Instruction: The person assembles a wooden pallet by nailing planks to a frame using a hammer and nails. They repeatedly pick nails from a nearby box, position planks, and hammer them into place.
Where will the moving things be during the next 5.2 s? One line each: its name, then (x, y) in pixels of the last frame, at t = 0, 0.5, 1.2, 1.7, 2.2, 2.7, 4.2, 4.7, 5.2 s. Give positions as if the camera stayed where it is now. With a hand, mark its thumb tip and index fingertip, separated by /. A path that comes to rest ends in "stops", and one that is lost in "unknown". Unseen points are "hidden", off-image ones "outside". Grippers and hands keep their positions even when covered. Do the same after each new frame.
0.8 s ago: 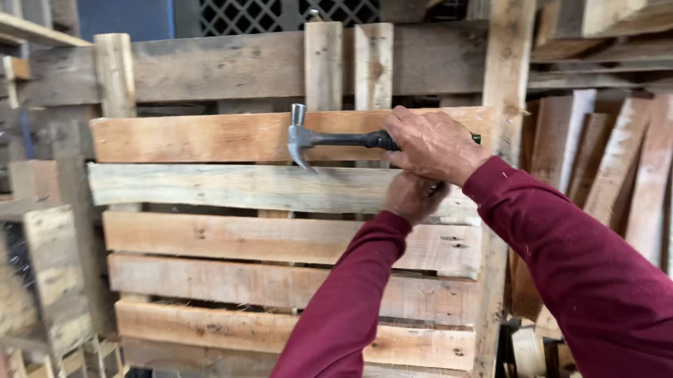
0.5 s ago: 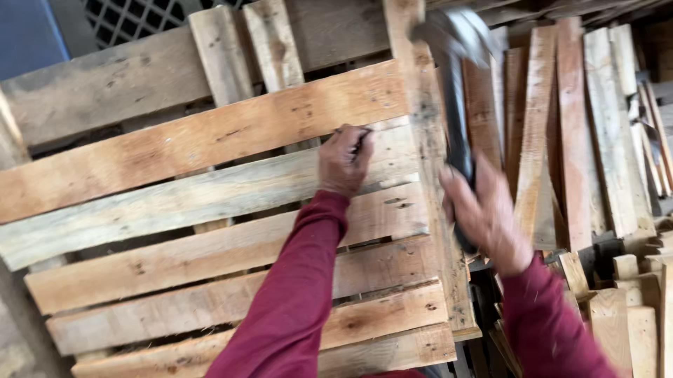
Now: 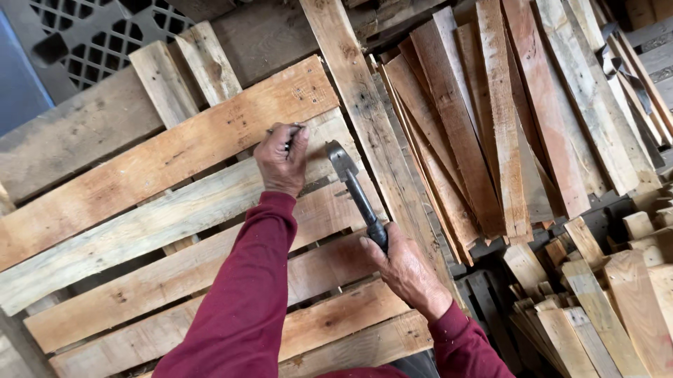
claw hammer with black grip: (359, 197) (399, 199) (556, 160) (542, 142) (531, 127) (423, 175) (653, 231) (462, 188) (425, 215)
handful of nails: (288, 136) (326, 114) (330, 114) (304, 104) (289, 103) (301, 109) (282, 118) (277, 119) (315, 181)
left hand: (308, 128)/(303, 132) (345, 120)/(344, 119) (339, 111)/(340, 93) (300, 96)/(303, 93) (293, 97)/(295, 94) (317, 99)/(315, 104) (287, 114)/(287, 117) (290, 107)/(290, 115) (334, 172)/(335, 179)
right hand: (365, 241)/(379, 241) (391, 236)/(396, 244) (429, 217)/(420, 207) (632, 263)/(568, 239) (450, 215)/(441, 213) (421, 236)/(422, 233) (589, 267)/(548, 248) (432, 247)/(435, 249) (422, 269)/(425, 269)

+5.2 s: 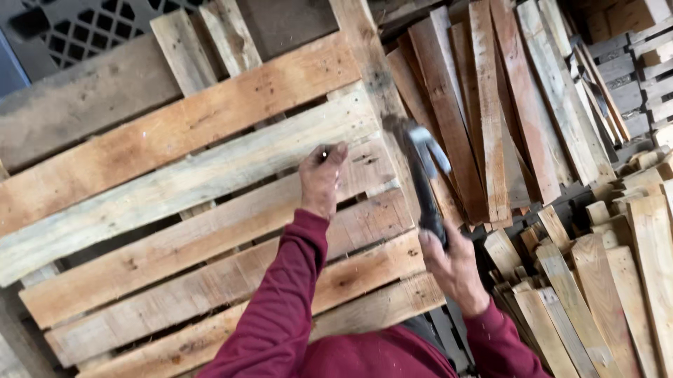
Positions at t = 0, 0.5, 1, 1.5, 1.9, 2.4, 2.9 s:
claw hammer with black grip: (423, 187) (429, 207) (636, 249) (651, 229) (429, 177) (444, 207) (471, 192)
handful of nails: (324, 154) (354, 153) (342, 140) (325, 139) (331, 135) (365, 162) (366, 163)
left hand: (343, 146)/(342, 154) (370, 147)/(369, 141) (346, 137)/(348, 126) (330, 130)/(329, 129) (333, 122)/(332, 125) (379, 155)/(377, 149) (378, 156)/(378, 143)
right hand: (421, 233)/(422, 236) (424, 257)/(425, 252) (550, 256)/(526, 243) (560, 208)/(527, 205) (441, 216)/(446, 224) (440, 246)/(439, 245) (475, 262)/(463, 247)

